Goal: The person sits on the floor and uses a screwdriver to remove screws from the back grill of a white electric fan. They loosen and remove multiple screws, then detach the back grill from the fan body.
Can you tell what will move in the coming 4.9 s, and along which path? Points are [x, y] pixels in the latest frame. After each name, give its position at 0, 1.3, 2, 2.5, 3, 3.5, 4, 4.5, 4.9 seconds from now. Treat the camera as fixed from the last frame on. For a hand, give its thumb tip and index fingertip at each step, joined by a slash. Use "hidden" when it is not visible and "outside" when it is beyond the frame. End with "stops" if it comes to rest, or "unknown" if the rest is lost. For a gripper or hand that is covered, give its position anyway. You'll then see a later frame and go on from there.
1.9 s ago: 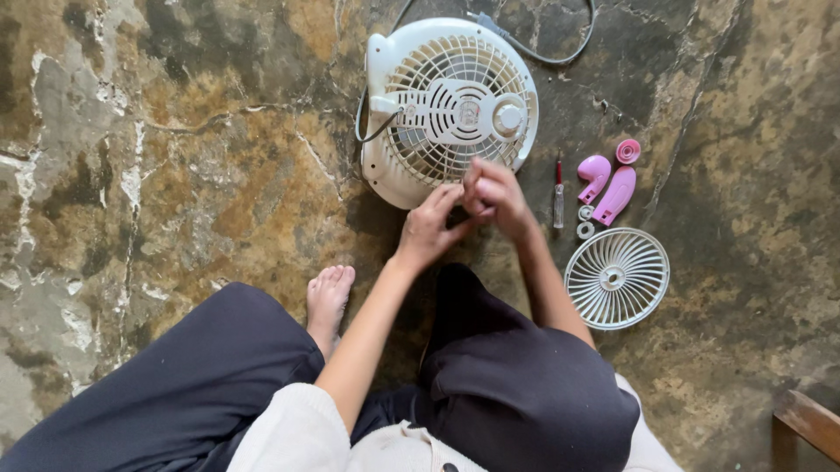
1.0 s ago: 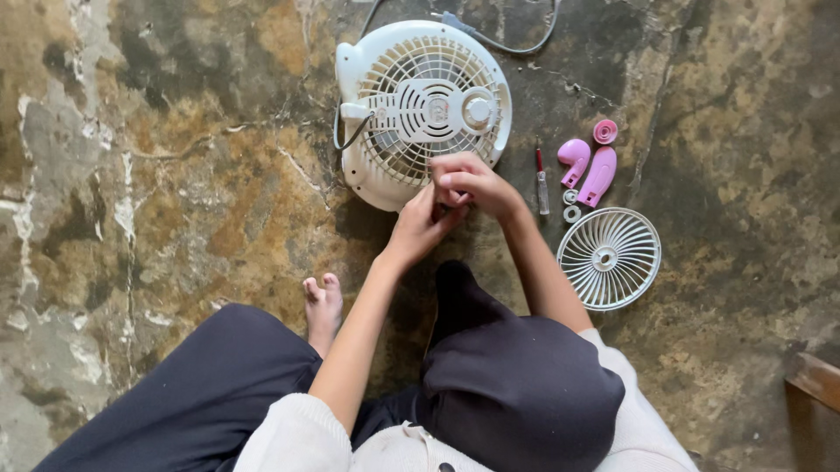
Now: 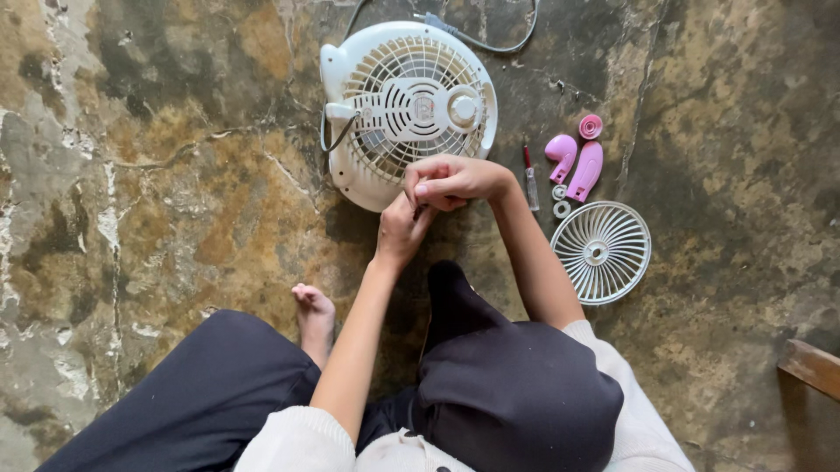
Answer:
purple-handled screwdriver: hidden hidden [419, 211] [412, 189] [401, 183] [432, 184] [502, 206] [519, 208] [500, 210]
left hand: [437, 202]/[432, 178] [441, 214]/[440, 182] [430, 212]/[405, 185] [384, 187]/[381, 184] [382, 184]/[381, 183] [323, 156]/[311, 154] [322, 132]/[332, 132] [339, 124]/[334, 114] [380, 155]/[356, 123]
right hand: [417, 190]/[421, 202] [438, 216]/[441, 197] [439, 225]/[429, 220] [448, 212]/[408, 190] [424, 216]/[414, 176] [437, 197]/[452, 165] [544, 232]/[520, 215] [530, 242]/[545, 223] [513, 240]/[515, 231]

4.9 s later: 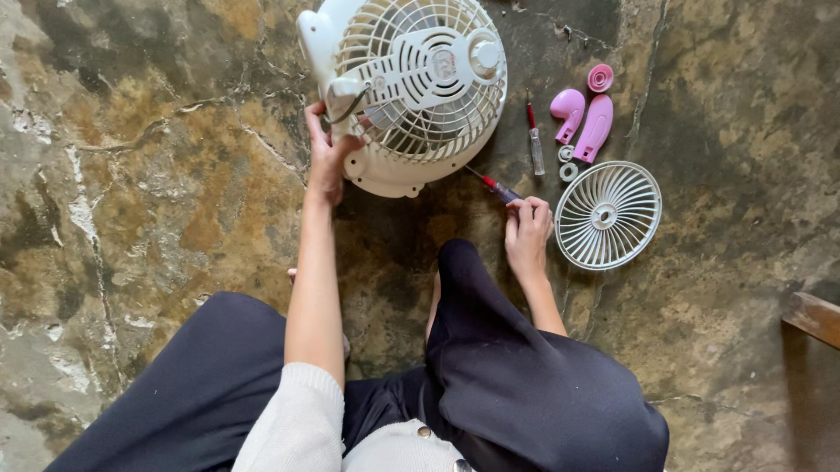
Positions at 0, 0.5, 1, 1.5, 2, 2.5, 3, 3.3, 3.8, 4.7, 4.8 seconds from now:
white electric fan: [407, 81] [484, 75] [499, 91] [440, 71] [382, 78] [388, 83] [395, 91] [397, 92] [398, 90] stops
purple-handled screwdriver: [499, 190] [520, 173] [520, 173] [520, 173] [517, 177] [531, 177] [480, 177] [471, 172] [446, 183] [499, 145] [493, 158]
left hand: [364, 135]/[332, 95] [468, 169]/[423, 114] [489, 198]/[477, 145] [412, 171]/[355, 105] [330, 134]/[297, 87] [330, 131]/[307, 90] [337, 133]/[312, 87] [337, 133]/[314, 88] [337, 134]/[311, 89] [344, 132]/[319, 84] [344, 131]/[318, 85]
right hand: [510, 214]/[512, 206] [453, 158]/[431, 148] [479, 180]/[446, 149] [468, 175]/[472, 161] [517, 191]/[529, 174] [538, 187]/[549, 182] [489, 176]/[503, 172] [475, 167]/[491, 166] [433, 193]/[444, 175] [492, 135]/[504, 125] [509, 141]/[524, 136]

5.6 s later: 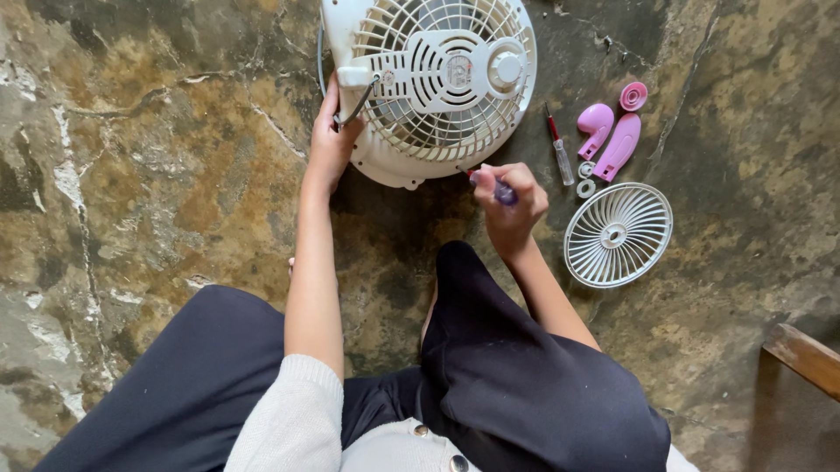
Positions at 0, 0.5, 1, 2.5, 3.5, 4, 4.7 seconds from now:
purple-handled screwdriver: [491, 186] [492, 203] [486, 207] hidden hidden hidden hidden
left hand: [362, 121]/[340, 68] [377, 150]/[341, 138] [477, 218]/[479, 180] [486, 192]/[481, 191] [487, 204]/[478, 189] [473, 235]/[474, 213] [496, 202]/[485, 184]
right hand: [479, 170]/[501, 176] [488, 185]/[502, 192] [474, 195]/[493, 199] [462, 189]/[474, 213] [476, 242]/[476, 230] [461, 210]/[474, 229] [466, 236]/[480, 232]

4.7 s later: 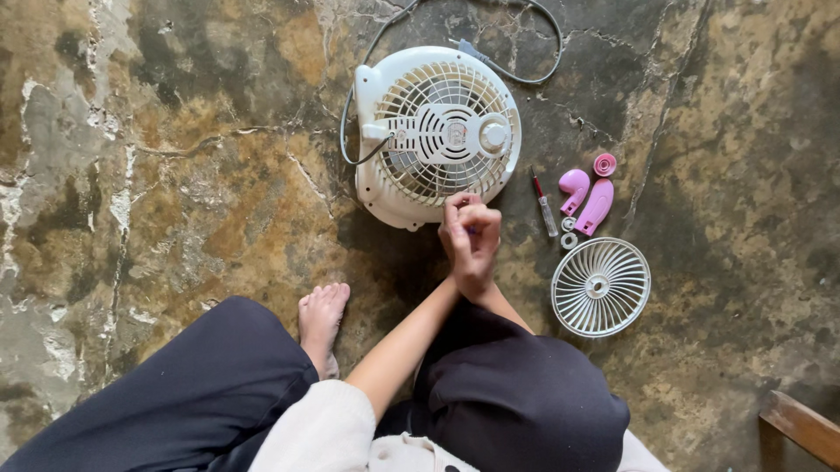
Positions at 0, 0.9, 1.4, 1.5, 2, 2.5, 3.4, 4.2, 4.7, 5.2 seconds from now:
left hand: [483, 214]/[473, 199] [474, 209]/[470, 194] [467, 225]/[463, 188] [456, 228]/[462, 194] [454, 210]/[448, 190] [453, 220]/[454, 201] [451, 225]/[452, 204] [431, 206]/[447, 186] [395, 167]/[406, 161] [381, 157]/[392, 152]
right hand: [454, 225]/[466, 219] [446, 211]/[464, 204] [456, 210]/[458, 201] [459, 211]/[458, 198] [460, 214]/[439, 193] [465, 215]/[452, 209] [458, 227]/[437, 222] [453, 195]/[473, 194] [460, 206]/[481, 200] [464, 214]/[486, 194]

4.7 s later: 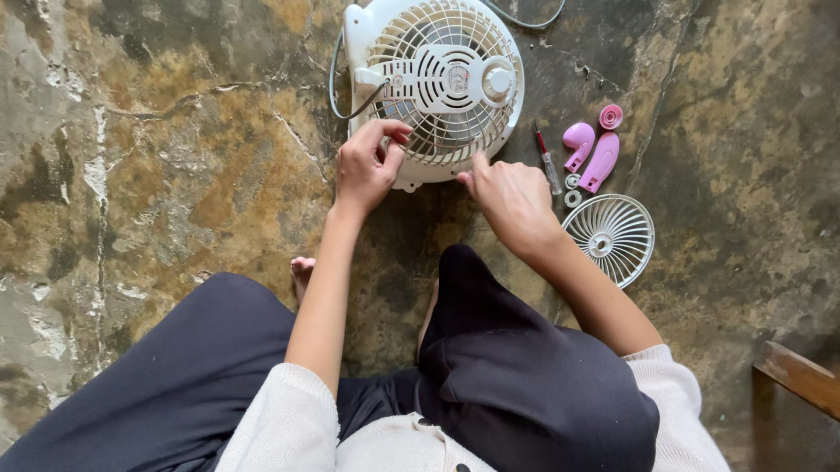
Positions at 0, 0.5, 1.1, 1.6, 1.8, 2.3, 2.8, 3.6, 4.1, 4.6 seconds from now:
white electric fan: [434, 88] [434, 88] [434, 88] [434, 88] [434, 88] [454, 88] [469, 78] [456, 61] stops
purple-handled screwdriver: [463, 176] [474, 176] [467, 180] [480, 171] [498, 176] [536, 189] [518, 201] [513, 179] stops
left hand: [395, 139]/[406, 133] [380, 128]/[391, 123] [385, 136]/[396, 131] [386, 138]/[393, 127] [410, 119]/[393, 88] [466, 128]/[433, 61] [473, 131]/[441, 68] [477, 126]/[436, 66] stops
right hand: [466, 180]/[488, 172] [471, 189]/[493, 166] [484, 204]/[455, 199] [466, 203]/[454, 168] [466, 184]/[465, 159] [549, 187]/[568, 175] [521, 201]/[541, 200] [499, 168]/[527, 182] [519, 161]/[539, 176] [516, 158]/[536, 173]

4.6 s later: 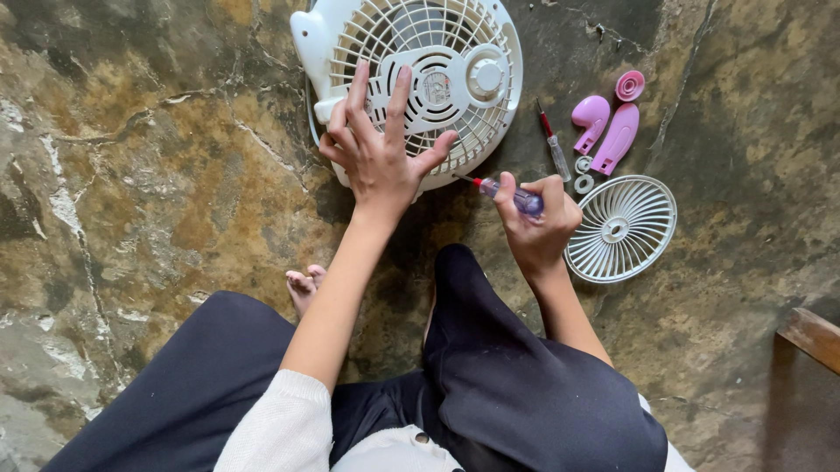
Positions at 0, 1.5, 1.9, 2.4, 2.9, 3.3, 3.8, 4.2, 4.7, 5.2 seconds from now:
white electric fan: [413, 89] [414, 86] [412, 81] [400, 102] stops
purple-handled screwdriver: [501, 193] [485, 201] [479, 207] [489, 202] hidden hidden hidden hidden hidden hidden
left hand: [458, 132]/[401, 73] [461, 127]/[403, 69] [459, 128]/[404, 74] [486, 211]/[490, 183] [496, 176]/[481, 180] [482, 219]/[473, 169] [474, 182]/[471, 157] [476, 186]/[464, 167] [469, 214]/[478, 201] [482, 195]/[473, 175]
right hand: [505, 175]/[528, 191] [486, 188]/[501, 205] [471, 188]/[489, 200] [464, 191]/[486, 192] [496, 214]/[494, 221] [477, 208]/[492, 224] [453, 214]/[443, 207] [487, 228]/[467, 235] [445, 213]/[480, 217] [478, 220]/[485, 213]

